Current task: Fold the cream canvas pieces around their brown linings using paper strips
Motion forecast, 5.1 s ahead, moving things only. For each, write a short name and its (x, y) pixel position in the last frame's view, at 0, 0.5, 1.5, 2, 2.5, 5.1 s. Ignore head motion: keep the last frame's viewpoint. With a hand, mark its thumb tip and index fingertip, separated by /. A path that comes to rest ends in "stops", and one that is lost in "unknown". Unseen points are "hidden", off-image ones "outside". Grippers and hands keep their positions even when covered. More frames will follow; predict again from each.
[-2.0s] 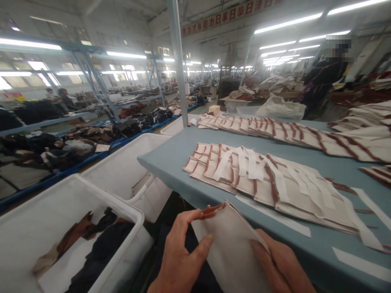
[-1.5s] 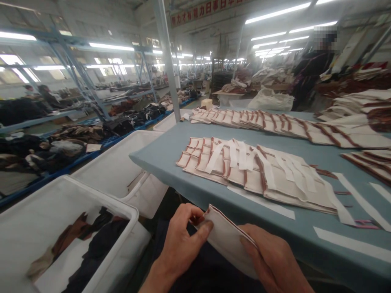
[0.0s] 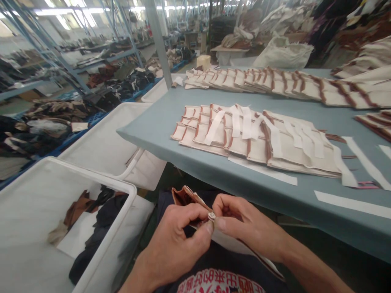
cream canvas piece with brown lining: (223, 236) (213, 235) (200, 222) (207, 247) (204, 243) hidden
left hand: (208, 221)/(214, 237) (195, 215)/(199, 229) (199, 216)/(213, 233) (203, 226)/(200, 244) (197, 223)/(188, 245) unknown
right hand: (211, 223)/(221, 225) (210, 212)/(215, 224) (204, 211)/(217, 226) (205, 219)/(211, 225) (198, 215)/(202, 226) (217, 103)/(218, 110)

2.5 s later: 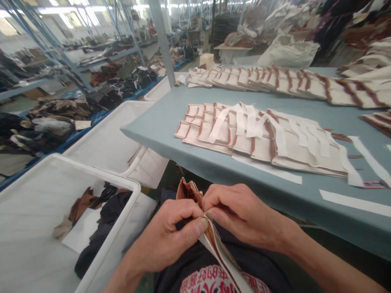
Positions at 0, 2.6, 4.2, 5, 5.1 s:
cream canvas piece with brown lining: (213, 236) hidden (225, 212) (239, 254) (239, 257)
white paper strip: (218, 125) (216, 126) (236, 191) (225, 203) (229, 204)
right hand: (205, 209)/(210, 220) (221, 101)/(222, 108) (238, 193)/(237, 204) (223, 196)/(222, 210) (225, 196)/(221, 209)

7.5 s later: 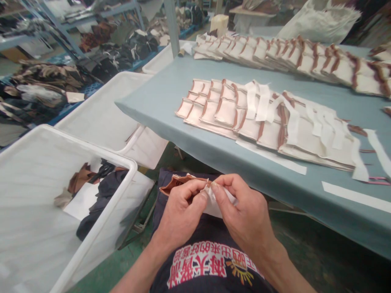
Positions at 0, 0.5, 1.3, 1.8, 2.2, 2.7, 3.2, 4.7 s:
cream canvas piece with brown lining: (209, 206) (209, 214) (202, 213) (204, 215) (205, 217) (209, 210) (212, 221) (225, 259)
white paper strip: (222, 195) (224, 198) (220, 202) (221, 201) (221, 207) (220, 203) (230, 229) (236, 265)
left hand: (207, 192)/(221, 194) (207, 190)/(211, 200) (204, 191)/(208, 201) (205, 193)/(207, 200) (200, 195)/(206, 203) (200, 198)/(209, 206) (200, 203)/(207, 212) (213, 215)/(239, 215)
right hand: (215, 184)/(214, 190) (213, 185)/(212, 192) (212, 186)/(209, 192) (210, 189)/(209, 193) (209, 193)/(205, 197) (209, 191)/(214, 196) (206, 201)/(219, 207) (250, 208)/(244, 216)

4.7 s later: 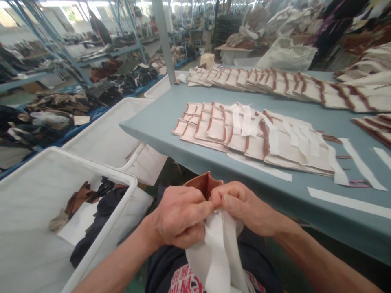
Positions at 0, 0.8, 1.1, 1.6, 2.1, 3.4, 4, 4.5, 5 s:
cream canvas piece with brown lining: (208, 248) (203, 241) (197, 244) (216, 248) (226, 240) (199, 225) (213, 228) (212, 232) (203, 241)
white paper strip: (216, 252) (216, 250) (211, 255) (231, 257) (222, 249) (170, 233) (177, 239) (178, 243) (169, 254)
left hand: (200, 215)/(219, 213) (206, 206)/(192, 218) (200, 220)/(181, 221) (233, 200)/(205, 218) (228, 202)/(199, 211) (167, 186)/(156, 194) (224, 209)/(209, 203) (219, 202)/(210, 207) (211, 201)/(198, 215)
right hand: (221, 202)/(227, 216) (207, 211)/(221, 223) (204, 213)/(217, 227) (216, 208)/(235, 223) (224, 207)/(223, 220) (210, 202)/(219, 206) (220, 198)/(230, 202) (217, 203)/(225, 202) (208, 209)/(224, 212)

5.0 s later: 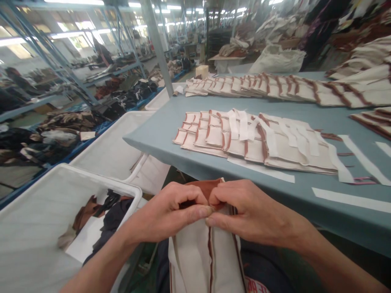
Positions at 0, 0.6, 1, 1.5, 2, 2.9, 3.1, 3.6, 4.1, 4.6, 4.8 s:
cream canvas piece with brown lining: (206, 248) (205, 245) (205, 241) (207, 245) (206, 249) (223, 226) (221, 230) (223, 235) (217, 236) (219, 232) (222, 233)
white paper strip: (174, 262) (176, 264) (181, 260) (176, 255) (177, 259) (187, 236) (184, 233) (196, 223) hidden hidden hidden
left hand: (211, 208)/(200, 222) (195, 202)/(197, 215) (197, 206)/(203, 207) (203, 213)/(199, 218) (206, 213)/(195, 219) (202, 190)/(192, 202) (198, 186)/(186, 198) (202, 198)/(207, 209) (217, 206)/(206, 211) (208, 202)/(204, 212) (209, 209)/(207, 215)
right hand: (210, 216)/(225, 218) (211, 207)/(218, 212) (210, 208)/(214, 209) (215, 211)/(218, 219) (216, 212)/(217, 221) (239, 210)/(245, 211) (232, 214)/(243, 218) (211, 217)/(227, 214) (206, 209)/(227, 205) (209, 207)/(227, 212) (213, 213)/(231, 219)

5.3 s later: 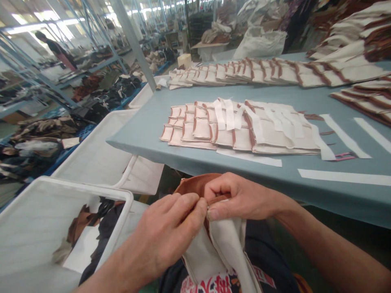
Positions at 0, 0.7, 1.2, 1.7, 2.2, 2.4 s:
cream canvas piece with brown lining: (215, 236) (212, 236) (204, 242) (195, 233) (198, 245) (202, 241)
left hand: (194, 215)/(206, 206) (200, 208)/(195, 222) (209, 220)/(179, 226) (170, 201)/(161, 216) (183, 208)/(190, 215) (198, 211)/(193, 216)
right hand: (202, 222)/(221, 213) (210, 206)/(218, 219) (200, 207)/(212, 216) (214, 203)/(227, 203) (196, 212)/(208, 213) (199, 205)/(208, 206)

